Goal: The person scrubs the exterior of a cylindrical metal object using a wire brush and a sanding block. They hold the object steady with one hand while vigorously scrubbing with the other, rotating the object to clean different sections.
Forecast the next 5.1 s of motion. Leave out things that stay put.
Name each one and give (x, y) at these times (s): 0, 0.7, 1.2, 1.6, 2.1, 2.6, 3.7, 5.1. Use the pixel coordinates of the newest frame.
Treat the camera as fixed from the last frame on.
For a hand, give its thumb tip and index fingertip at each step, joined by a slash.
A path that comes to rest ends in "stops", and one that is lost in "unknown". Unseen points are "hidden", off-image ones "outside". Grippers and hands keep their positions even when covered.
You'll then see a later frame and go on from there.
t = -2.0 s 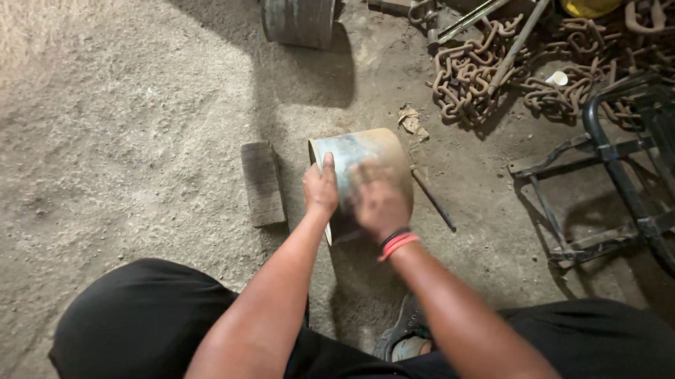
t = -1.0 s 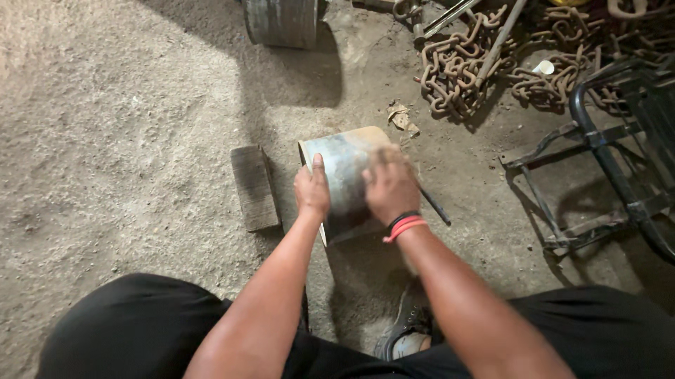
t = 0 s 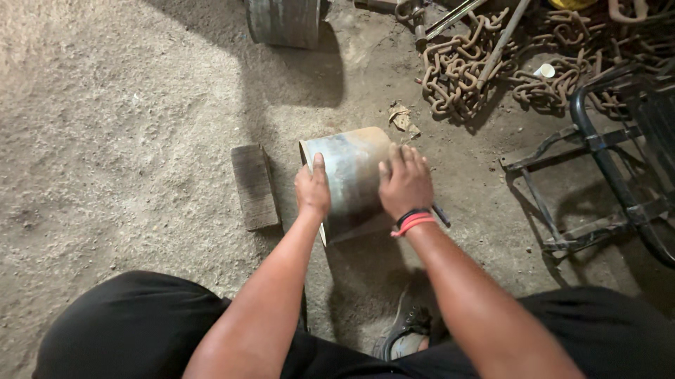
dark sanding pad: (399, 168) (348, 194) (348, 190) (375, 172) (376, 174) (367, 177) (346, 188) (339, 193)
left hand: (319, 153)/(319, 166) (320, 152)/(319, 167) (319, 151)/(318, 164) (319, 152)/(322, 167) (318, 152)/(321, 164) (318, 152)/(321, 166) (314, 155)/(320, 168) (305, 158)/(320, 167)
right hand: (382, 163)/(394, 144) (340, 204)/(340, 179) (336, 201)/(340, 180) (353, 179)/(362, 158) (357, 182)/(365, 162) (348, 184)/(355, 165) (333, 195)/(336, 177) (325, 202)/(330, 180)

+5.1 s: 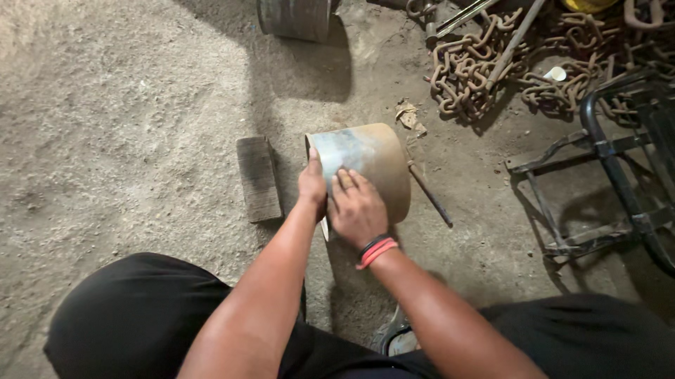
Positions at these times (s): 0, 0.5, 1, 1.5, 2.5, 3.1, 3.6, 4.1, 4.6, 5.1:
dark sanding pad: (346, 186) (344, 182) (347, 179) (346, 177) (376, 164) (374, 174) (405, 164) (403, 157) (409, 161) (385, 170)
left hand: (311, 150)/(326, 160) (313, 149)/(329, 160) (315, 151)/(330, 165) (315, 153)/(331, 163) (323, 144)/(330, 159) (352, 171)/(325, 140) (346, 212)/(330, 140) (345, 208)/(332, 140) (342, 209)/(329, 140) (336, 211)/(327, 141)
right hand: (331, 195)/(337, 173) (327, 197)/(332, 175) (337, 188)/(339, 171) (335, 189)/(339, 170) (358, 175)/(367, 150) (371, 181)/(364, 161) (404, 162)/(403, 143) (400, 159)/(403, 150) (399, 158)/(399, 152) (384, 168)/(385, 151)

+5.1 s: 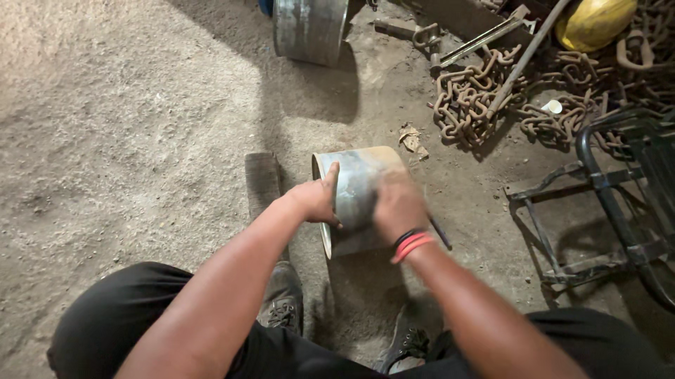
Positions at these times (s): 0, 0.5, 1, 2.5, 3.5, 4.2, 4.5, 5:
dark sanding pad: (386, 191) (375, 197) (356, 205) (393, 189) (409, 167) (380, 197) (366, 205) (370, 203)
right hand: (385, 189)/(386, 173) (365, 200)/(366, 182) (352, 207)/(353, 191) (397, 181)/(406, 183) (411, 166)/(414, 169) (382, 195)/(377, 174) (369, 202)/(365, 187) (371, 204)/(366, 187)

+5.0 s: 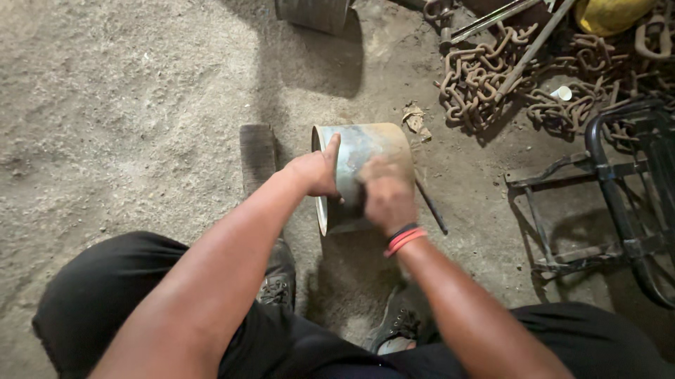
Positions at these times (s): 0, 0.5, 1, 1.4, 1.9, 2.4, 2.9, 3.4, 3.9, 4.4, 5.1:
dark sanding pad: (372, 181) (400, 168) (399, 168) (400, 167) (381, 178) (357, 190) (351, 200) (385, 171) (403, 163) (404, 162) (363, 182)
right hand: (373, 182)/(369, 165) (396, 171)/(389, 156) (394, 170)/(391, 149) (393, 170)/(394, 152) (375, 177)/(377, 154) (363, 188)/(359, 168) (358, 194)/(355, 173) (381, 171)/(379, 153) (395, 163)/(393, 148) (399, 163)/(400, 143) (357, 188)/(357, 167)

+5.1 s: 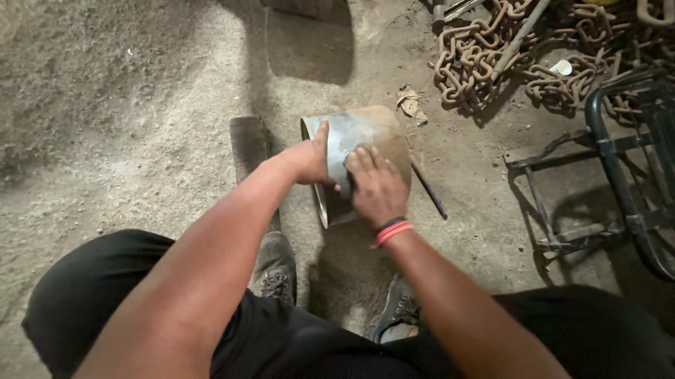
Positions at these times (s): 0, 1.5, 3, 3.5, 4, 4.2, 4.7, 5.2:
dark sanding pad: (360, 172) (404, 149) (365, 174) (356, 172) (347, 182) (407, 148) (409, 146) (399, 152)
left hand: (336, 188)/(319, 117) (340, 191)/(322, 118) (339, 189)/(322, 118) (341, 187)/(325, 116) (341, 172)/(323, 115) (341, 191)/(323, 117) stops
right hand: (353, 178)/(352, 156) (397, 147)/(396, 131) (360, 169)/(365, 146) (353, 174)/(355, 155) (350, 185)/(346, 161) (401, 147)/(398, 131) (401, 145)/(401, 131) (391, 149)/(392, 131)

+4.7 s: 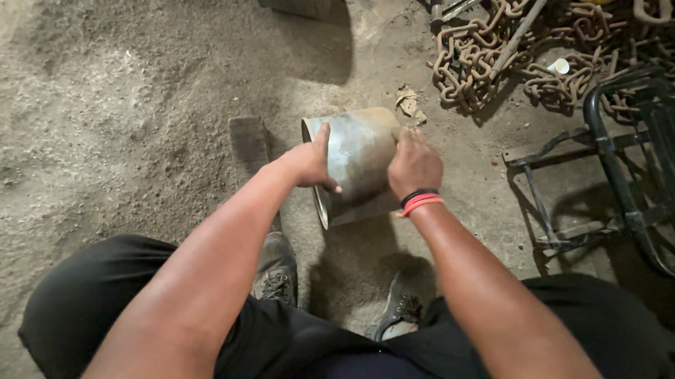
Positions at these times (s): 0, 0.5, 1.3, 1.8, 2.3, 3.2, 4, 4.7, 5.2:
dark sanding pad: (405, 147) (395, 153) (395, 151) (402, 147) (403, 146) (401, 151) (392, 153) (350, 172) (358, 163)
right hand: (397, 147)/(396, 132) (387, 150)/(387, 132) (394, 146)/(386, 139) (398, 143)/(399, 125) (397, 145)/(391, 137) (394, 152)/(391, 142) (387, 155)/(381, 145) (348, 176)/(350, 154) (353, 167)/(357, 147)

